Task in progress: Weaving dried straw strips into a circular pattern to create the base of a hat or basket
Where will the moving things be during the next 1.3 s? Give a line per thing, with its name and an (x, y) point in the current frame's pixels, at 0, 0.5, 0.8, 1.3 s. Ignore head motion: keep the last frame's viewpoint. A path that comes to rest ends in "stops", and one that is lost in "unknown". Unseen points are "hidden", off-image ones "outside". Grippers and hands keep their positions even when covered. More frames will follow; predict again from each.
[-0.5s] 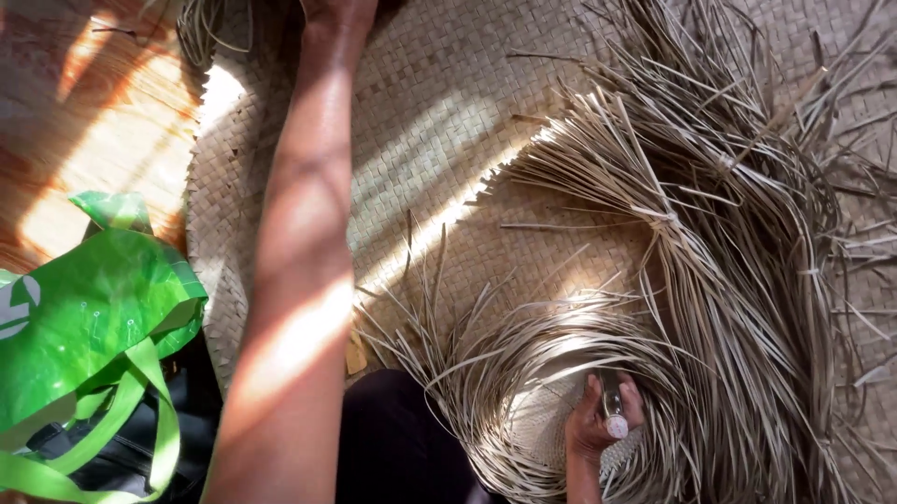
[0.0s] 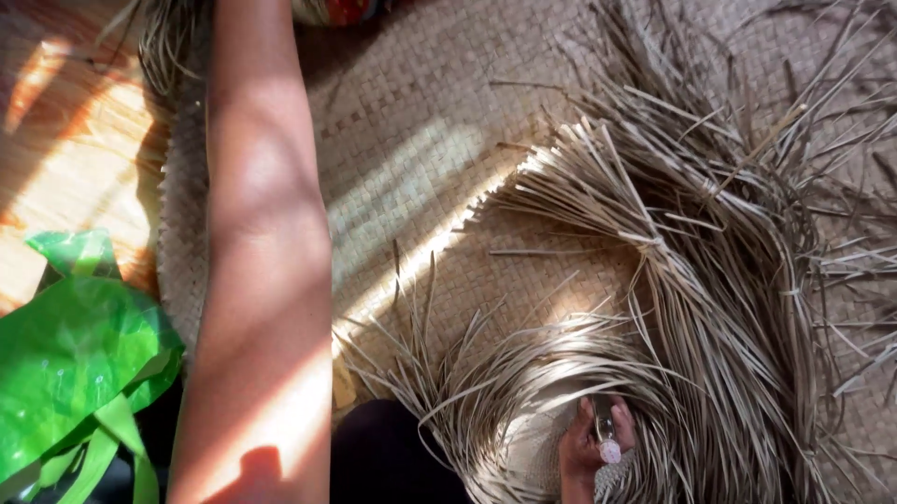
dark round block wrapped in red patterned cloth: (334, 10) outside (335, 26) (342, 52)

